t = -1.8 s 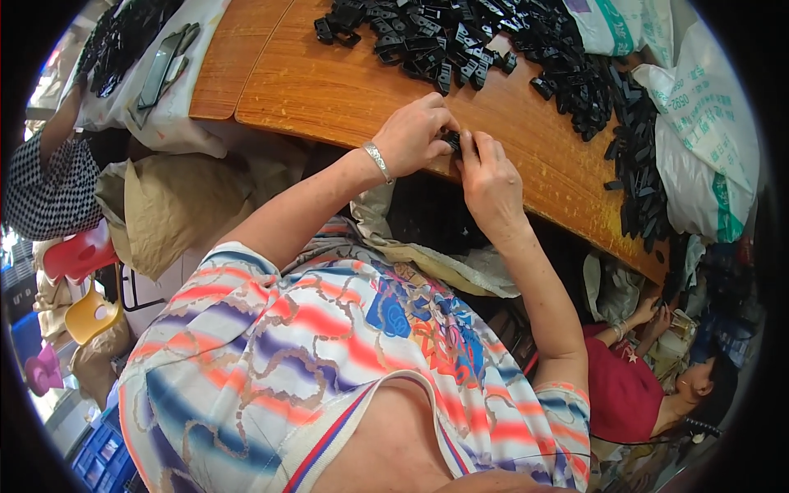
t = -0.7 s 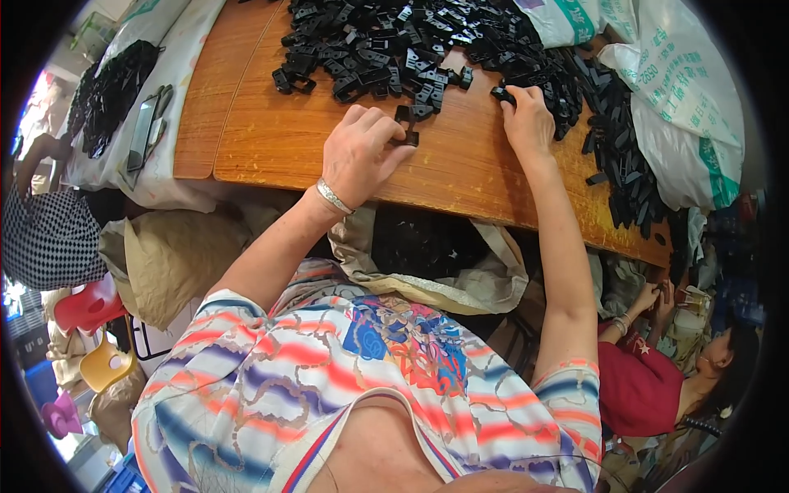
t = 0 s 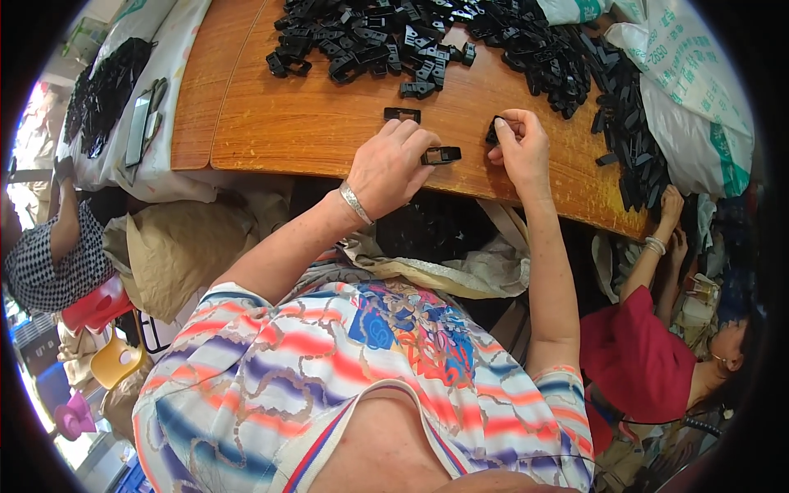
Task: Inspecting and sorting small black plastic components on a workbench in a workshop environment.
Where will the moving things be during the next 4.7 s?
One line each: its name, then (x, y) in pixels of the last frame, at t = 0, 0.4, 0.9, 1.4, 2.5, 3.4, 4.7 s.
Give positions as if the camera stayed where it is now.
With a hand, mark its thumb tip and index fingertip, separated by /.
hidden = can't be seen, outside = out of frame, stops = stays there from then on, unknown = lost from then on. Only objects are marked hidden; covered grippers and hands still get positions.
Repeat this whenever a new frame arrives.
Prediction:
black plastic buckle insert: (494, 129) (502, 140) (447, 150) (442, 164) hidden hidden hidden
black plastic buckle frame: (402, 115) (402, 115) (402, 115) (402, 115) (469, 155) (455, 145) hidden
black plastic buckle insert: hidden hidden hidden hidden (509, 112) (472, 147) hidden
black plastic buckle frame: (417, 89) (417, 89) (417, 89) (417, 89) (417, 89) (417, 89) (458, 121)
left hand: (425, 167)/(434, 142) (422, 165)/(426, 140) (424, 163)/(426, 142) (423, 168)/(426, 147) (452, 145)/(472, 136) (445, 150)/(448, 133) (445, 128)/(445, 117)
right hand: (497, 118)/(499, 120) (514, 141)/(510, 123) (454, 160)/(451, 139) (455, 179)/(448, 150) (519, 110)/(513, 107) (472, 153)/(472, 137) (573, 118)/(571, 105)

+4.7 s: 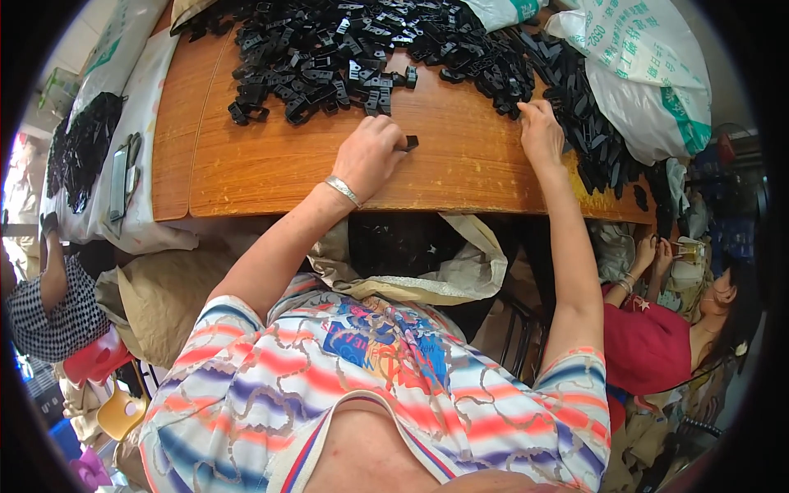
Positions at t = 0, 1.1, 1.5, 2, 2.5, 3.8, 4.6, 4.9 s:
black plastic buckle frame: (408, 143) (394, 151) (399, 179) hidden hidden hidden hidden hidden
black plastic buckle insert: hidden (402, 151) (406, 180) hidden hidden hidden hidden hidden
black plastic buckle insert: hidden (450, 121) (450, 121) (450, 120) (453, 132) (410, 182) hidden hidden
black plastic buckle frame: hidden hidden hidden hidden (417, 145) (406, 178) hidden hidden
black plastic buckle frame: hidden hidden hidden hidden (395, 105) (395, 105) (411, 151) (408, 143)
black plastic buckle insert: hidden hidden hidden hidden hidden hidden (474, 114) (459, 127)
left hand: (399, 151)/(397, 141) (389, 157)/(388, 141) (373, 142)/(382, 127) (369, 113)/(379, 101) (411, 155)/(414, 136) (398, 162)/(399, 147) (407, 152)/(412, 142) (407, 154)/(410, 132)
right hand: (523, 117)/(519, 104) (405, 164)/(404, 143) (414, 191)/(408, 170) (462, 122)/(458, 109) (454, 142)/(458, 127) (422, 191)/(417, 169) (477, 120)/(481, 110) (457, 136)/(460, 123)

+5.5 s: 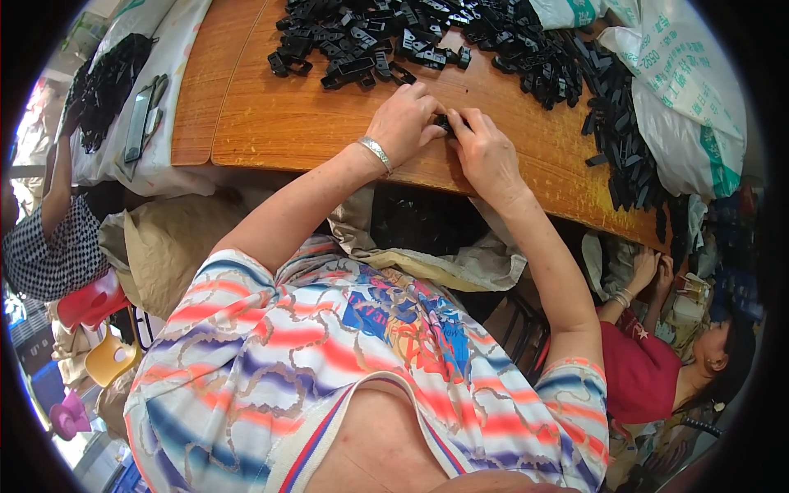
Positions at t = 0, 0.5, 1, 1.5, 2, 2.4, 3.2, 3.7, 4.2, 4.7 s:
black plastic buckle insert: hidden hidden (544, 100) (495, 113) (464, 108) (464, 119) hidden hidden hidden hidden
black plastic buckle frame: hidden hidden hidden hidden hidden hidden (456, 126) (455, 130) (460, 147) (466, 146)
black plastic buckle insert: hidden hidden hidden (526, 93) (526, 93) (526, 93) (524, 91) (510, 123) (496, 137) (478, 152)
left hand: (438, 127)/(438, 109) (398, 79)/(407, 69) (454, 113)/(457, 96) (444, 111)/(450, 87) (445, 109)/(442, 96) (432, 113)/(437, 86) (450, 104)/(450, 102) (450, 131)/(455, 112) (448, 141)/(464, 126) (454, 144)/(459, 132)
right hand: (456, 134)/(448, 114) (437, 222)/(439, 203) (556, 102)/(547, 88) (494, 120)/(500, 109) (468, 114)/(467, 100) (471, 127)/(469, 112) (530, 99)/(534, 91) (516, 119)/(521, 119) (496, 149)/(501, 138) (476, 159)/(481, 149)

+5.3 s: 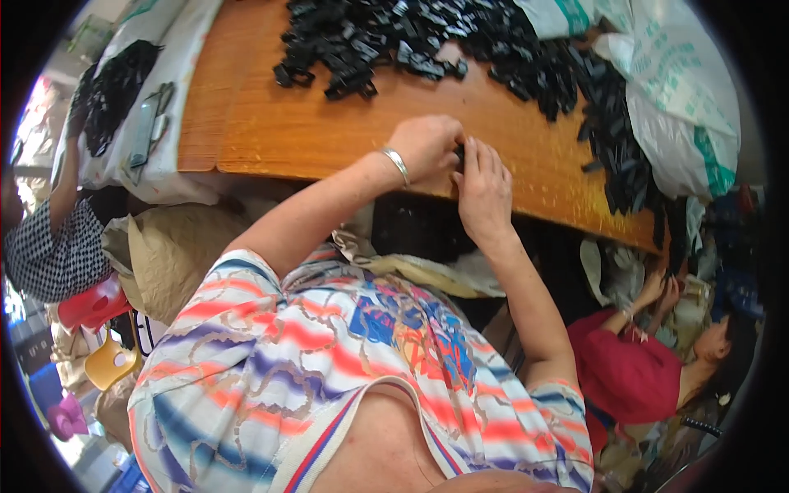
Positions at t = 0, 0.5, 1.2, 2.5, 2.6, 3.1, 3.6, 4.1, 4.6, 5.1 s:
black plastic buckle frame: hidden hidden (467, 134) (451, 133) (451, 133) (438, 208) hidden hidden hidden hidden
black plastic buckle insert: hidden hidden (508, 98) (464, 132) (459, 134) (444, 211) hidden hidden hidden hidden
black plastic buckle frame: hidden hidden hidden hidden hidden hidden (450, 66) (454, 97) (456, 130) (453, 130)
black plastic buckle insert: hidden hidden hidden hidden hidden hidden hidden (513, 137) (502, 140) (461, 133)
left hand: (451, 155)/(454, 140) (410, 61)/(406, 50) (455, 142)/(464, 133) (444, 137)/(445, 121) (443, 137)/(445, 121) (417, 88)/(442, 80) (410, 83)/(430, 76) (420, 76)/(442, 69) (442, 128)/(443, 114) (442, 131)/(444, 119)
right hand: (458, 174)/(470, 138) (435, 227)/(437, 209) (511, 104)/(517, 94) (469, 140)/(468, 122) (466, 147)/(464, 125) (449, 223)/(451, 205) (557, 123)/(552, 106) (520, 131)/(520, 122) (502, 151)/(506, 135) (465, 141)/(463, 123)

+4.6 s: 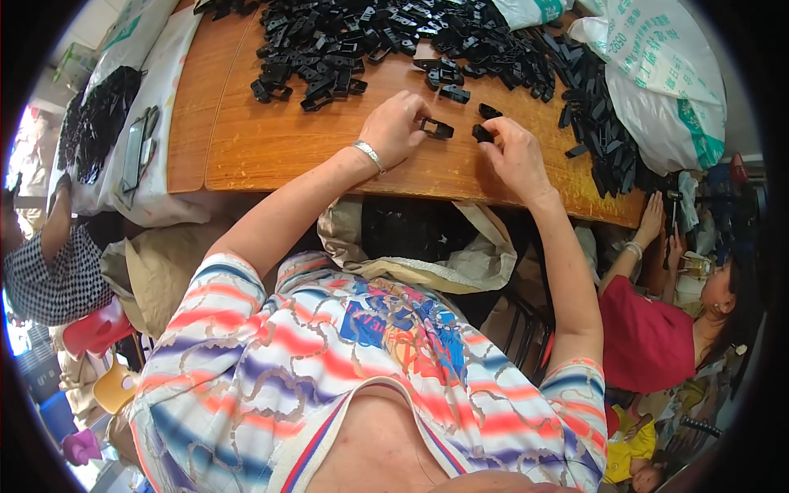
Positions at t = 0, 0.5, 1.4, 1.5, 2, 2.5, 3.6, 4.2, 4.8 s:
black plastic buckle insert: (482, 133) (440, 131) hidden hidden hidden hidden hidden hidden hidden
black plastic buckle frame: (454, 94) (454, 94) (458, 103) (453, 109) (435, 112) (434, 115) hidden hidden hidden
black plastic buckle insert: (489, 112) (489, 112) (489, 114) (489, 113) (450, 111) (440, 117) hidden hidden hidden
black plastic buckle frame: hidden hidden hidden hidden hidden hidden (432, 115) (446, 122) (445, 123)
black plastic buckle insert: hidden hidden hidden hidden hidden hidden (473, 79) (464, 121) (458, 124)
left hand: (421, 128)/(420, 113) (421, 130)/(422, 118) (438, 98)/(450, 92) (434, 103)/(446, 98) (429, 122)/(428, 106) (430, 119)/(430, 107) (430, 112)/(424, 104) (433, 124)/(441, 106) (439, 129)/(439, 114)
right hand: (483, 145)/(485, 128) (444, 138)/(441, 121) (496, 121)/(499, 105) (493, 121)/(495, 107) (453, 117)/(451, 103) (448, 128)/(444, 111) (474, 82)/(482, 74) (457, 127)/(462, 111) (455, 131)/(457, 117)

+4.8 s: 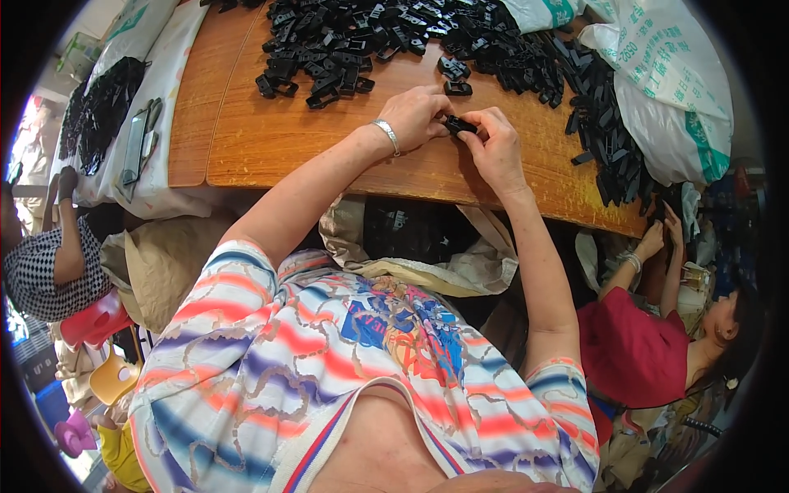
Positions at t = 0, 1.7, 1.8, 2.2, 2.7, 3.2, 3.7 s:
black plastic buckle frame: (457, 89) (452, 132) (452, 134) (453, 134) (443, 131) (437, 129) hidden
black plastic buckle insert: hidden (473, 109) (472, 112) (481, 124) (457, 134) (443, 133) hidden
left hand: (445, 130)/(445, 114) (444, 134)/(448, 117) (443, 137)/(448, 121) (443, 142)/(442, 124) (435, 137)/(436, 118) (434, 135)/(434, 119) (454, 90)/(445, 66)
right hand: (461, 133)/(464, 118) (478, 100)/(472, 95) (478, 106)/(471, 101) (478, 129)/(482, 116) (453, 142)/(457, 126) (446, 145)/(452, 122) (439, 211)/(442, 193)

